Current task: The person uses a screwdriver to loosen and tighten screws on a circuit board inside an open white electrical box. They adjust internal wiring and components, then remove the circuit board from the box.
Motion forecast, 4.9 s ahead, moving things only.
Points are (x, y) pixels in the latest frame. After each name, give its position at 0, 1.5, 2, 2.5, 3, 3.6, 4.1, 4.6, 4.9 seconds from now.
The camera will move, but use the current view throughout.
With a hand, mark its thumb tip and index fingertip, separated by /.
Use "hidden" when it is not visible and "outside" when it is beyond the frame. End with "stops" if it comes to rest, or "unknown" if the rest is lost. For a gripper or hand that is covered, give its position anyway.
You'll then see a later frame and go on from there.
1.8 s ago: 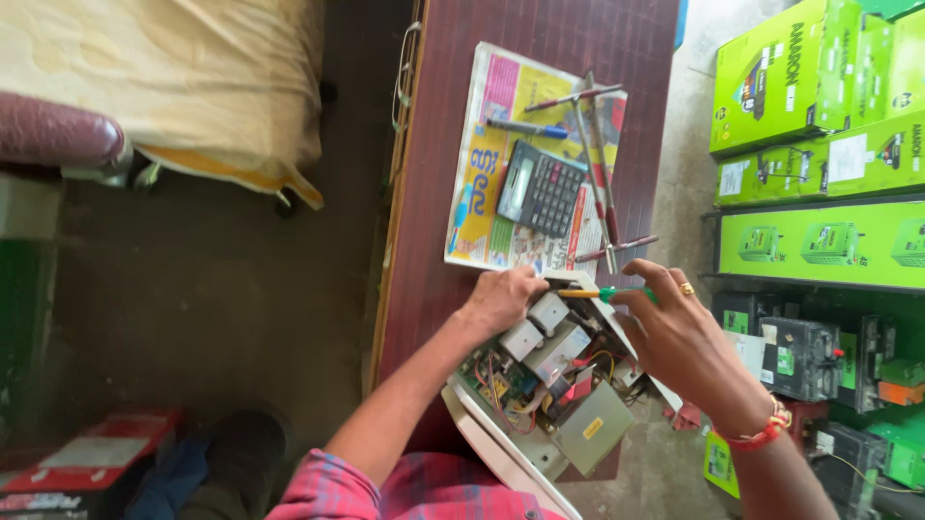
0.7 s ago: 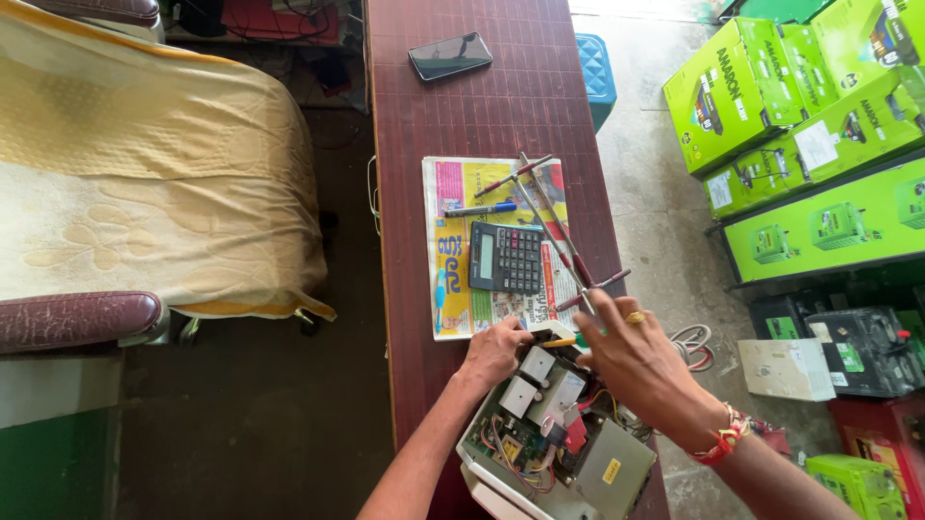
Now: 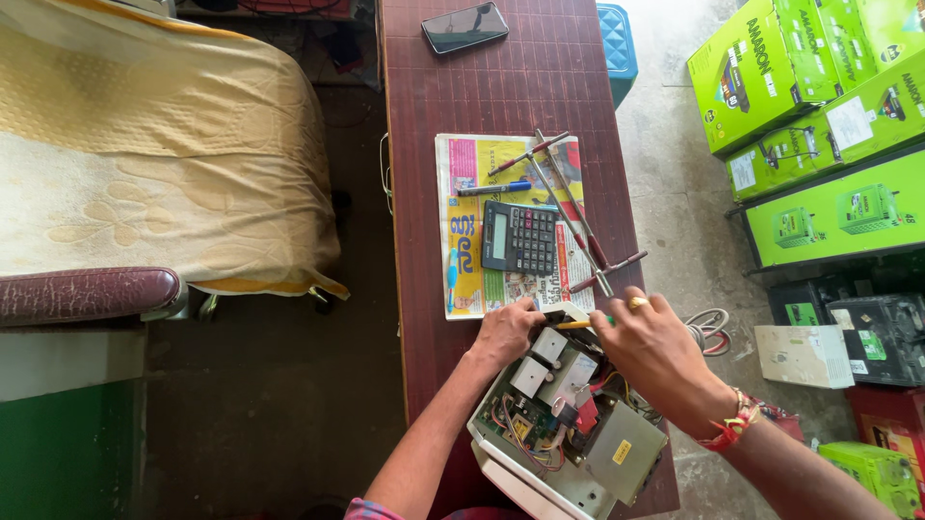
green-handled screwdriver with yellow shaft: (590, 324) (703, 519) outside (640, 519) (618, 518) (618, 512) (592, 485) hidden hidden
open white electrical box: (571, 415) (596, 428) (595, 425) (587, 421) (591, 424) (592, 420) (609, 412) (579, 399) (582, 401)
thin wire bundle with white connectors: (528, 439) (558, 457) (549, 461) (534, 460) (535, 459) (536, 457) (519, 435) (502, 414) (502, 414)
left hand: (525, 321)/(545, 320) (577, 486)/(552, 459) (558, 465)/(540, 467) (543, 456)/(524, 451) (548, 440)/(527, 436) (549, 437)/(529, 435) (547, 459)/(565, 449) (542, 471)/(544, 462) (552, 475)/(546, 473)
right hand: (619, 341)/(610, 316) outside outside outside outside outside outside/(596, 513) (546, 476)/(543, 465) (553, 478)/(543, 461)

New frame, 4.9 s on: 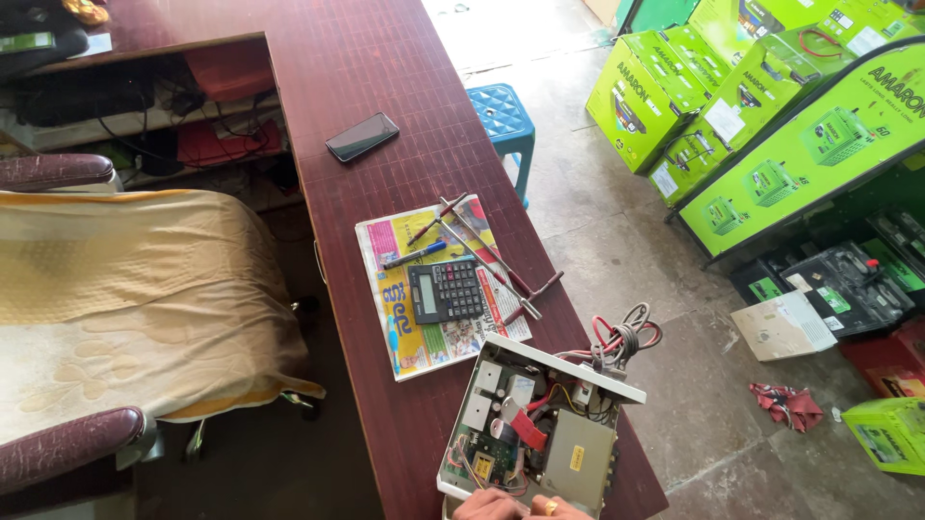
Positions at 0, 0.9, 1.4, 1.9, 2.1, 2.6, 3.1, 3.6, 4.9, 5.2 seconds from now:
green-handled screwdriver with yellow shaft: hidden (531, 498) (541, 507) (539, 512) (541, 516) outside outside (539, 519) (574, 500) (609, 480)
open white electrical box: (538, 430) (538, 422) (544, 428) (543, 432) (541, 436) (542, 444) (545, 439) (546, 431) (555, 440) (560, 438)
thin wire bundle with white connectors: (470, 465) (470, 465) (470, 465) (470, 465) (470, 465) (470, 465) (470, 465) (470, 465) (518, 490) (522, 488)
left hand: (524, 512)/(518, 511) (527, 504)/(528, 499) (529, 513)/(520, 502) (530, 518)/(520, 509) (530, 517)/(521, 509) outside/(528, 512) outside/(534, 510) outside/(535, 509) (511, 486)/(507, 465) (499, 483)/(501, 466)
right hand: (532, 518)/(519, 501) (551, 512)/(550, 503) outside/(565, 487) outside/(549, 515) outside/(555, 510) outside outside outside outside/(607, 496) (646, 498)/(649, 471)

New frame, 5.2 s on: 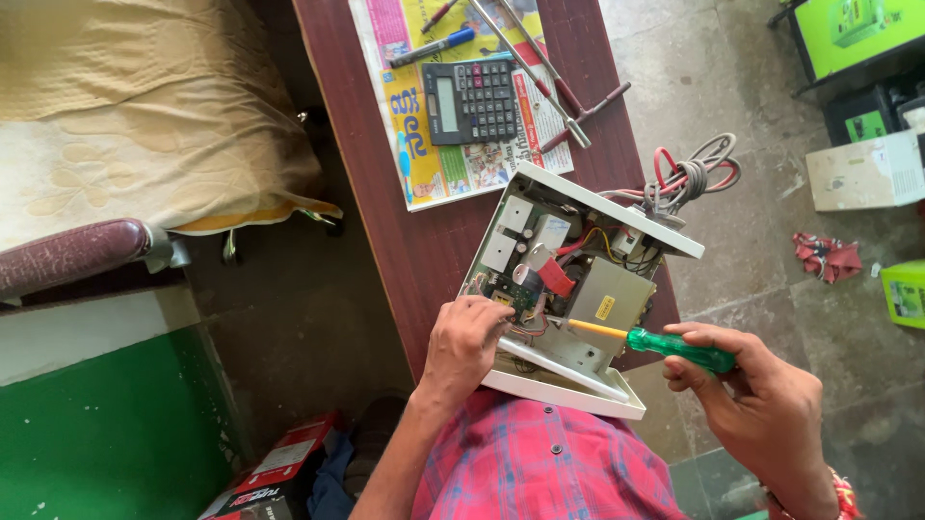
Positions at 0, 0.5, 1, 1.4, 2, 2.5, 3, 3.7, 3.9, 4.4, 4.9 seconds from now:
green-handled screwdriver with yellow shaft: (636, 338) (652, 326) (583, 112) (500, 140) (481, 164) stops
thin wire bundle with white connectors: (526, 326) (526, 328) (507, 325) (507, 325) (510, 318) (508, 313) (505, 310) (492, 303) stops
left hand: (505, 326)/(510, 310) (523, 311)/(519, 301) (438, 285)/(432, 277) (438, 287)/(436, 275) (456, 292)/(464, 282) (457, 293)/(459, 290) (455, 295)/(462, 284) (454, 294)/(466, 285) stops
right hand: (676, 361)/(688, 334) (692, 350)/(718, 323) (638, 146)/(641, 134) (538, 149)/(537, 130) (494, 264)/(486, 256) (507, 333)/(497, 320) (503, 336)/(490, 318) (487, 305)/(490, 263) (490, 302)/(493, 262) (508, 299)/(496, 254) (508, 298)/(497, 255)

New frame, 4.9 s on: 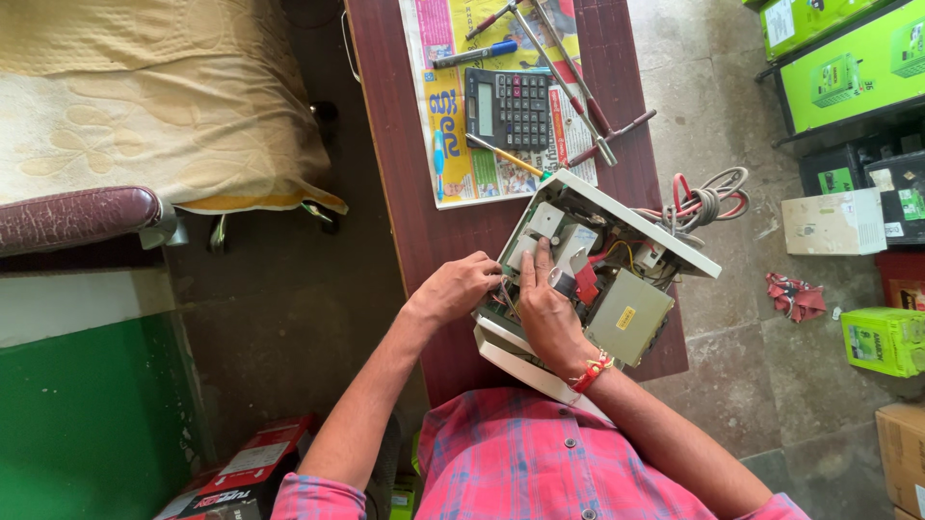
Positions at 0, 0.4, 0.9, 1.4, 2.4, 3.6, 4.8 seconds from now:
left hand: (484, 286)/(497, 279) (486, 288)/(493, 285) (481, 290)/(482, 281) (492, 280)/(483, 278) (496, 280)/(502, 273) (496, 274)/(501, 267) (505, 274)/(497, 275)
right hand: (540, 292)/(533, 249) (539, 291)/(534, 247) (538, 294)/(534, 249) (534, 294)/(530, 248) (536, 289)/(532, 244) (515, 287)/(530, 249) (526, 307)/(515, 285)

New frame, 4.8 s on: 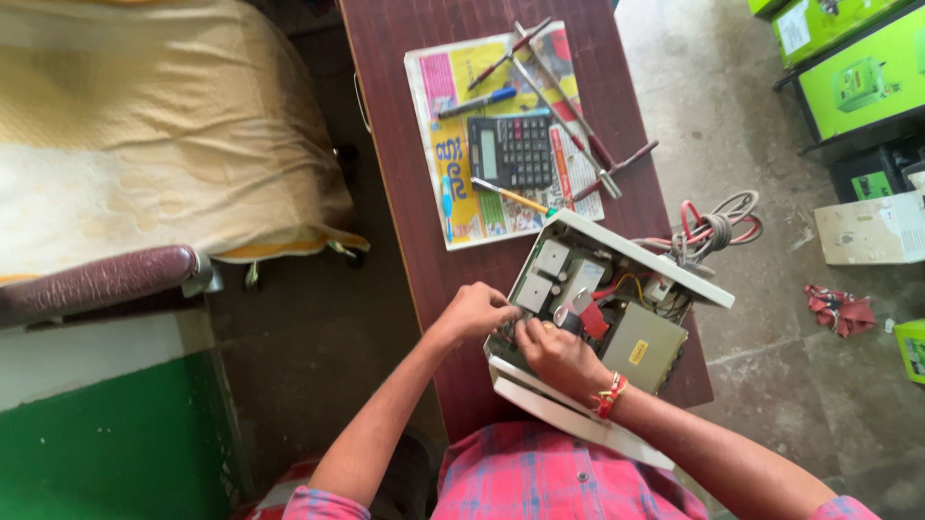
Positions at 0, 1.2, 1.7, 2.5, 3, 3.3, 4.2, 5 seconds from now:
thin wire bundle with white connectors: (515, 331) (511, 341) (506, 344) (497, 348) (508, 347) (508, 344) (511, 351) (512, 356)
left hand: (515, 312)/(508, 313) (496, 301)/(499, 301) (500, 340)/(497, 333) (475, 343)/(488, 316) (489, 326)/(489, 318) (488, 337)/(496, 325) (493, 333)/(497, 330) (491, 332)/(494, 335)
right hand: (537, 345)/(525, 324) (540, 351)/(534, 331) (517, 353)/(508, 324) (527, 349)/(519, 333) (518, 352)/(514, 340) (520, 350)/(517, 341) (526, 350)/(523, 340) (534, 344)/(535, 337)

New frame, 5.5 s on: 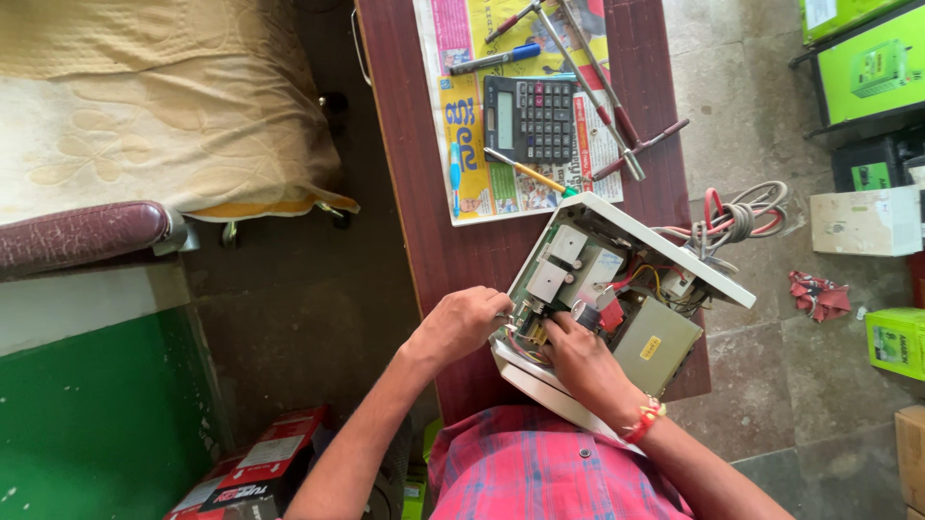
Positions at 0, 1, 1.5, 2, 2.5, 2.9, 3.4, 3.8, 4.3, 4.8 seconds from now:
thin wire bundle with white connectors: (520, 348) (580, 411) (560, 404) stops
left hand: (501, 320)/(503, 312) (560, 291)/(540, 255) (557, 306)/(531, 270) (535, 316)/(512, 269) (537, 302)/(506, 258) (535, 305)/(505, 262) (533, 300)/(509, 264) (532, 295)/(509, 265) (533, 300)/(507, 262) (537, 302)/(512, 261)
right hand: (544, 350)/(546, 330) (580, 430)/(572, 411) (581, 380)/(572, 363) (572, 359)/(581, 357) (577, 365)/(585, 360) (572, 365)/(585, 363) (572, 364)/(575, 356) stops

